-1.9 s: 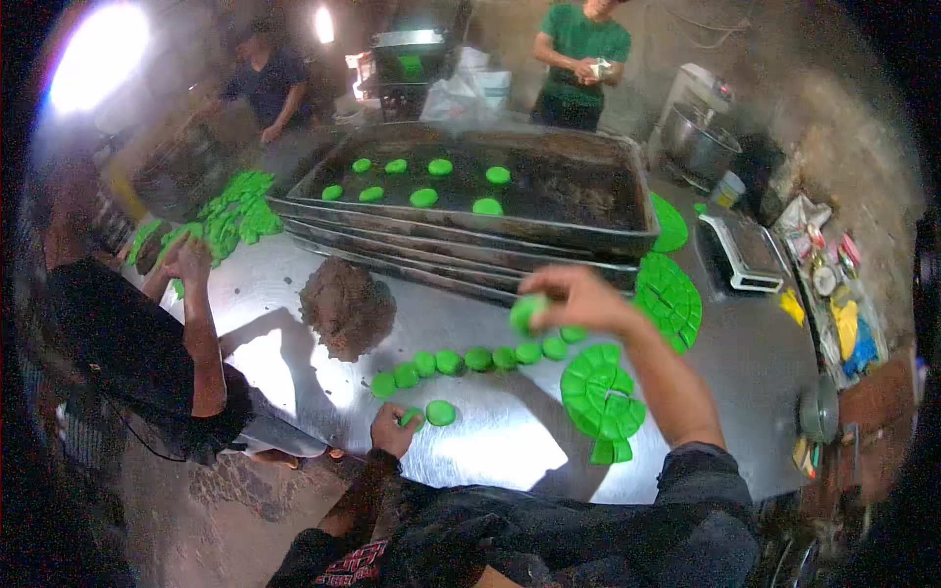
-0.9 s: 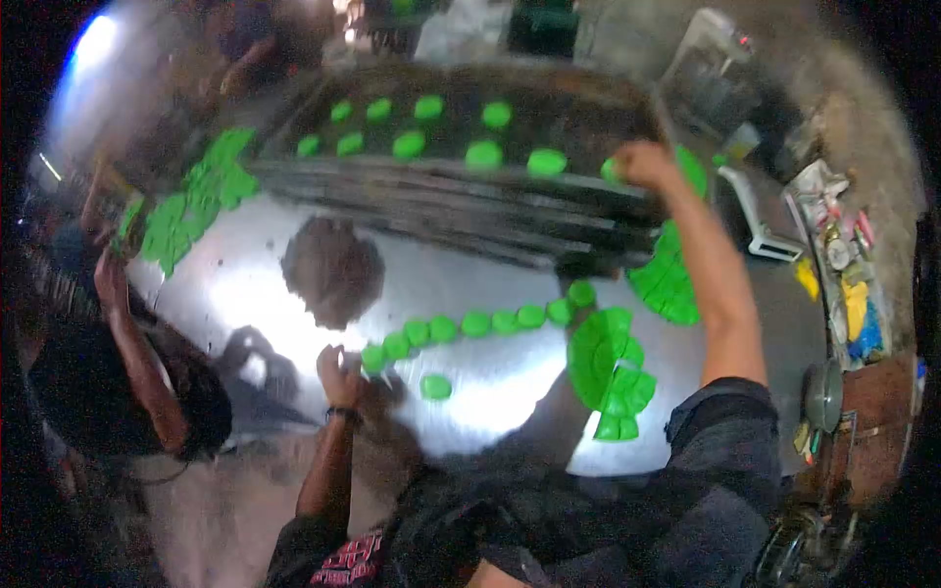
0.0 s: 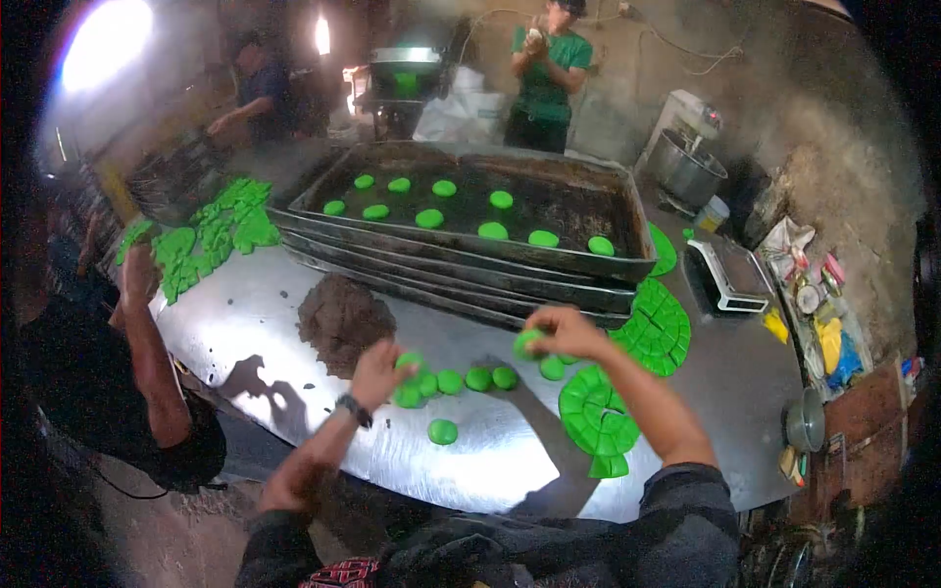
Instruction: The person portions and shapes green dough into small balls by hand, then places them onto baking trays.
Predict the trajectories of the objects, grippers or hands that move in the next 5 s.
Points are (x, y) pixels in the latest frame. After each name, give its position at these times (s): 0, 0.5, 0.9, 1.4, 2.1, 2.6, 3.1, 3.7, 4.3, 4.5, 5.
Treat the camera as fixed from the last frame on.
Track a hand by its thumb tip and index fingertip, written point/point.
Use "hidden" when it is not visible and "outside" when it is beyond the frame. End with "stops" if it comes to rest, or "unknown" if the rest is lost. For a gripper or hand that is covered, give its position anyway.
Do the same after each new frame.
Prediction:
green dough ball: (410, 363) (561, 201) (553, 212) stops
green dough ball: (529, 344) (595, 213) stops
green dough ball: (407, 394) (407, 394) (407, 394) (405, 393) (493, 230) (514, 180) stops
green dough ball: (553, 367) (553, 367) (553, 367) (553, 367) (555, 280) (556, 188) stops
green dough ball: (569, 356) (569, 356) (569, 356) (585, 349) (588, 268) (580, 196) (593, 198) stops
green dough ball: (504, 378) (504, 378) (504, 378) (504, 378) (504, 378) (504, 378) (504, 378) (504, 385) (462, 164) (459, 173) (457, 173)
left hand: (416, 368)/(407, 355) (565, 196)/(551, 186) (542, 252)/(536, 245) (403, 399)/(389, 385) (489, 226)/(483, 213) (511, 180)/(508, 170) (455, 287)/(460, 282) (431, 435)/(418, 422) (431, 431)/(426, 418) (435, 430)/(432, 420) (440, 440)/(436, 427)
right hand: (531, 352)/(528, 333) (593, 209)/(596, 204) (577, 311)/(570, 313) (587, 338)/(588, 334) (563, 276)/(563, 262) (562, 190)/(571, 188) (556, 137)/(556, 146) (501, 397)/(506, 380) (456, 158)/(469, 150) (460, 168)/(468, 166) (463, 362)/(458, 354)

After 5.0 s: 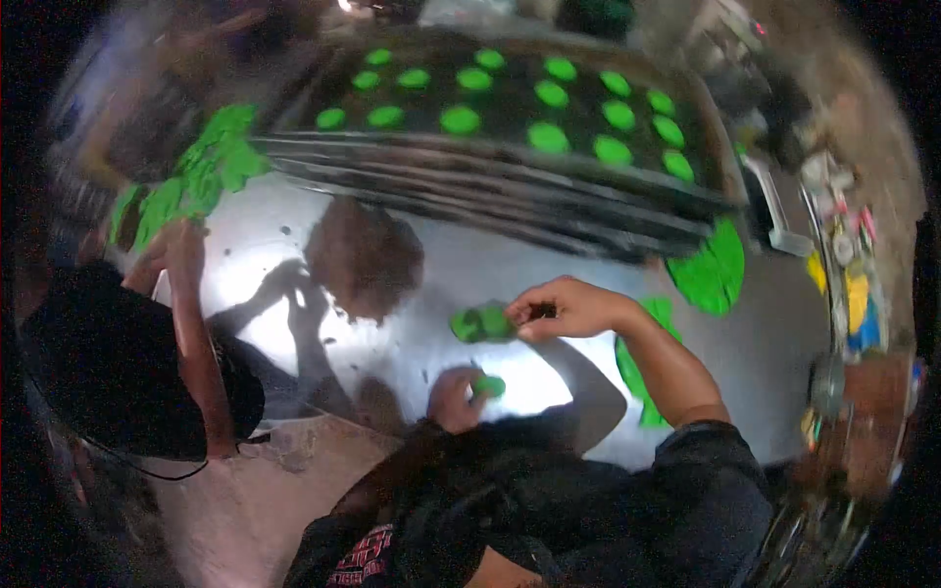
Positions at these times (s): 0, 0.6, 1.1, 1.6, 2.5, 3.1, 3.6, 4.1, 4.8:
green dough ball: (488, 387) (459, 277) (474, 287) stops
green dough piece: hidden hidden (661, 290) (446, 421) (364, 412) (412, 415) (431, 421) (495, 413) (487, 403)
left hand: (486, 392)/(481, 378) (448, 278)/(441, 270) (566, 341)/(562, 343) (397, 416)/(420, 420) (345, 417)/(361, 406) (389, 425)/(401, 404) (391, 418)/(428, 412) (491, 425)/(487, 411) (478, 423)/(472, 412)
right hand: (524, 328)/(514, 310) (662, 310)/(669, 311) (669, 310)/(675, 290) (441, 460)/(437, 440) (388, 313)/(389, 311) (429, 432)/(415, 417) (428, 452)/(427, 436) (507, 424)/(509, 418) (491, 414)/(489, 404)

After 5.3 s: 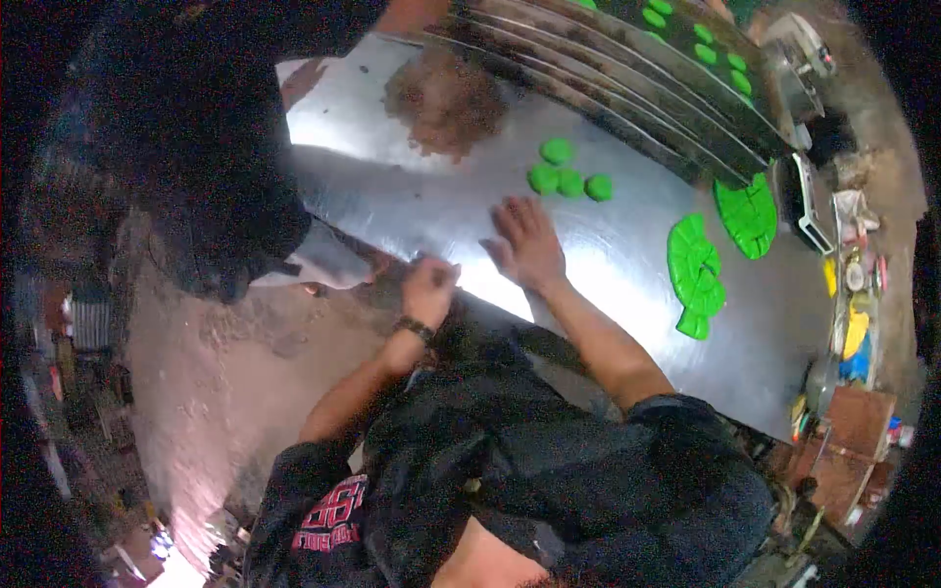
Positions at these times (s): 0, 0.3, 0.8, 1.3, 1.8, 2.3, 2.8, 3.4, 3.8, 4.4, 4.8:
green dough piece: (544, 267) (540, 270) (587, 157) stops
green dough piece: hidden hidden hidden (711, 204) (536, 254) (513, 279) (440, 209) (447, 233) (517, 252) (546, 290) (547, 271)
left hand: (461, 270)/(451, 268) (486, 256)/(478, 252) (548, 227)/(535, 197) (598, 232)/(595, 216) (514, 241)/(509, 241) (509, 268)/(504, 263) (428, 202)/(441, 199) (427, 221)/(433, 207) (492, 204)/(538, 226) (541, 291)/(545, 281) (547, 282)/(547, 274)
right hand: (502, 217)/(507, 186) (540, 263)/(545, 239) (623, 164)/(627, 151) (707, 208)/(717, 202) (542, 278)/(538, 259) (452, 144)/(451, 140) (490, 162)/(474, 158) (449, 227)/(450, 224) (521, 264)/(522, 242) (557, 292)/(550, 274) (560, 280)/(559, 271)

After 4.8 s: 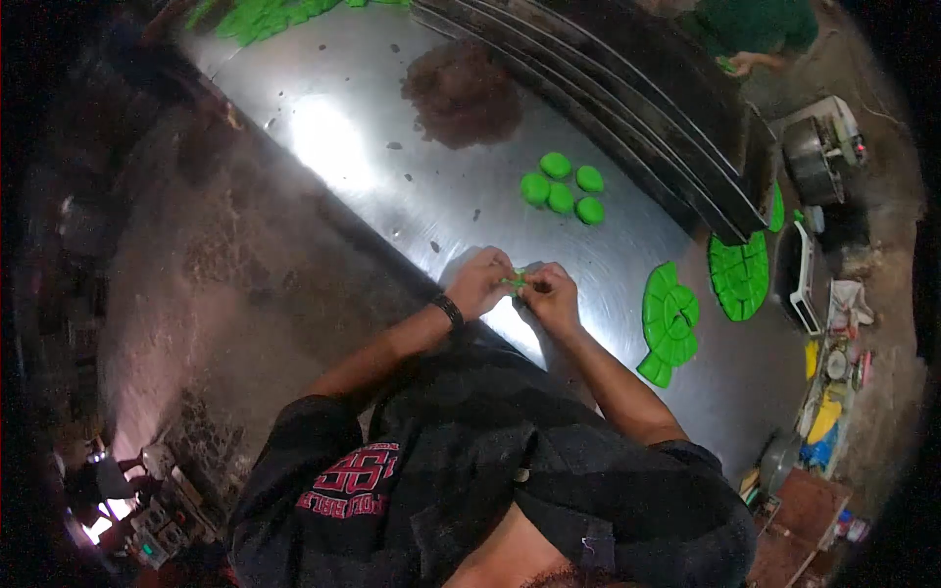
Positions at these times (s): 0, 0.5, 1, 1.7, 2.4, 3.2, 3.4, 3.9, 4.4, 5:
green dough piece: (516, 279) (537, 276) (559, 272) (616, 202) stops
green dough piece: hidden hidden hidden (672, 271) (503, 263) (447, 189) (482, 200) (413, 214) (532, 294) (527, 291)
left hand: (510, 288)/(512, 280) (436, 320)/(441, 312) (524, 237)/(525, 217) (605, 233)/(604, 217) (494, 270)/(495, 246) (427, 165)/(450, 168) (468, 177)/(490, 182) (417, 211)/(430, 206) (537, 293)/(545, 290) (523, 294)/(533, 280)
right hand: (525, 290)/(526, 281) (489, 222)/(508, 197) (575, 270)/(579, 260) (672, 269)/(682, 261) (511, 251)/(512, 247) (514, 156)/(505, 143) (500, 225)/(489, 198) (425, 243)/(425, 229) (544, 302)/(543, 292) (535, 297)/(536, 285)

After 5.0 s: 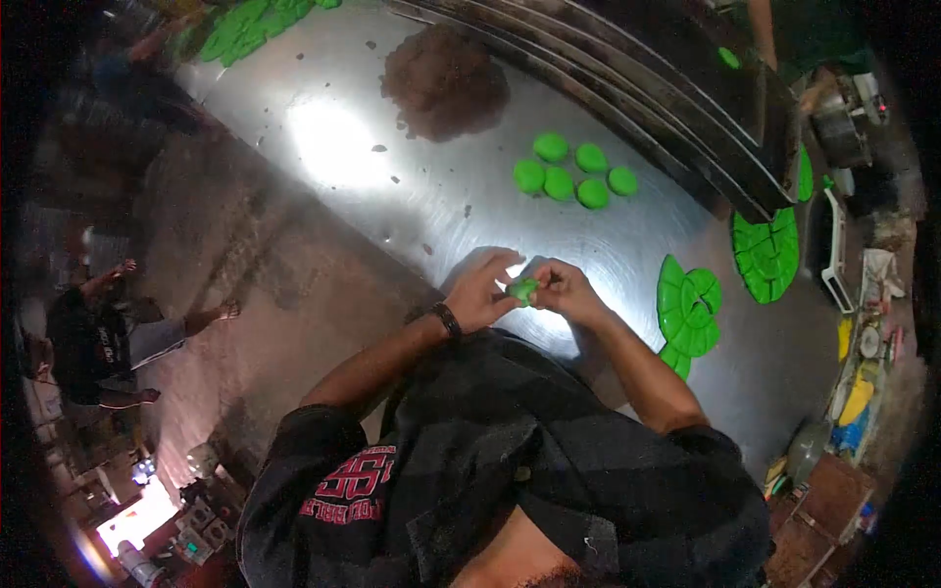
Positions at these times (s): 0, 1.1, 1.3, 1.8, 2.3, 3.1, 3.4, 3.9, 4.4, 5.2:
green dough ball: (550, 147) (550, 147) (550, 147) (550, 147) (550, 147) (550, 147) (550, 147) (550, 147) (556, 147) outside
green dough ball: (529, 175) (529, 175) (529, 177) (529, 187) (471, 189) (479, 205) (507, 160) (599, 15) stops
green dough ball: (593, 193) (593, 193) (593, 193) (593, 193) (593, 193) (593, 193) (578, 197) (653, 41) stops
green dough piece: (591, 157) (591, 157) (591, 157) (591, 157) (591, 157) (591, 157) (591, 157) (591, 157) (587, 161) outside
green dough piece: (622, 181) (622, 181) (622, 181) (622, 181) (612, 168) (717, 73) stops
green dough piece: (522, 291) (519, 305) (619, 243) (710, 97) stops
left hand: (515, 296)/(525, 281) (475, 186)/(474, 174) (523, 165)/(512, 150) (538, 181)/(525, 164) (468, 180)/(464, 167) (480, 193)/(477, 185) (507, 138)/(504, 126) (606, 6)/outside (555, 143)/(545, 135) outside
right hand: (532, 296)/(532, 283) (515, 319)/(522, 295) (621, 252)/(617, 222) (748, 79)/(740, 80) (616, 169)/(633, 161) (640, 119)/(640, 119) (576, 196)/(594, 186) (655, 37)/(659, 31) (591, 145)/(609, 141) outside

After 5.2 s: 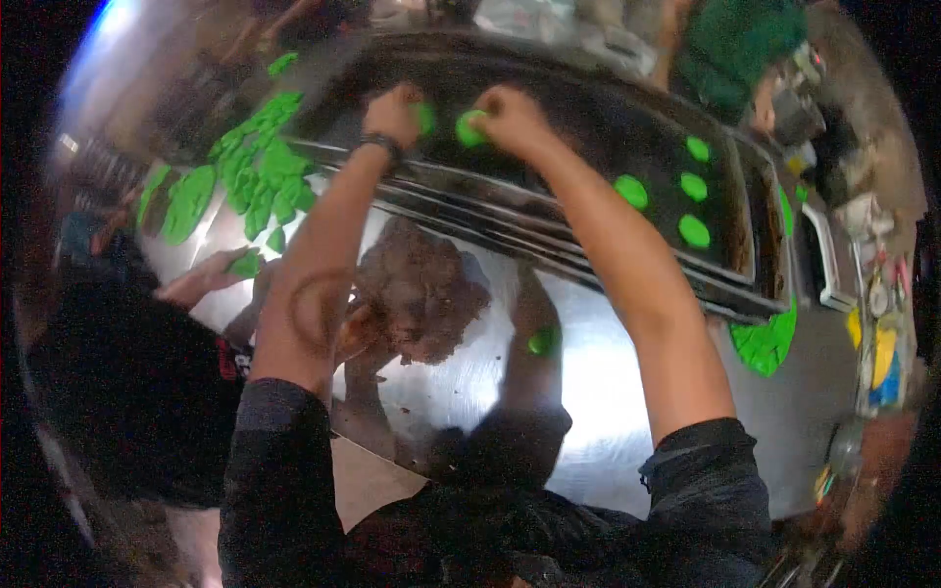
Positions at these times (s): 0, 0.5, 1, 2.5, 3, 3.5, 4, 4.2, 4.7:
green dough ball: (541, 341) (540, 340) (384, 164) (350, 119) stops
green dough piece: hidden hidden hidden (691, 412) (631, 394) (501, 516) (517, 479) (469, 504) (438, 441)
green dough piece: hidden hidden hidden (719, 401) (692, 383) (667, 384) stops
left hand: (414, 117)/(408, 107) (508, 281)/(514, 269) (381, 424)/(370, 410) (686, 414)/(690, 394) (637, 391)/(629, 381) (461, 491)/(481, 495) (517, 485)/(511, 473) (447, 501)/(467, 487) (408, 434)/(431, 425)
right hand: (473, 128)/(483, 115) (547, 336)/(563, 325) (369, 175)/(378, 152) (721, 408)/(727, 399) (703, 401)/(713, 389) (504, 525)/(504, 508) (484, 398)/(481, 383) (443, 338)/(438, 331) (472, 411)/(453, 399)

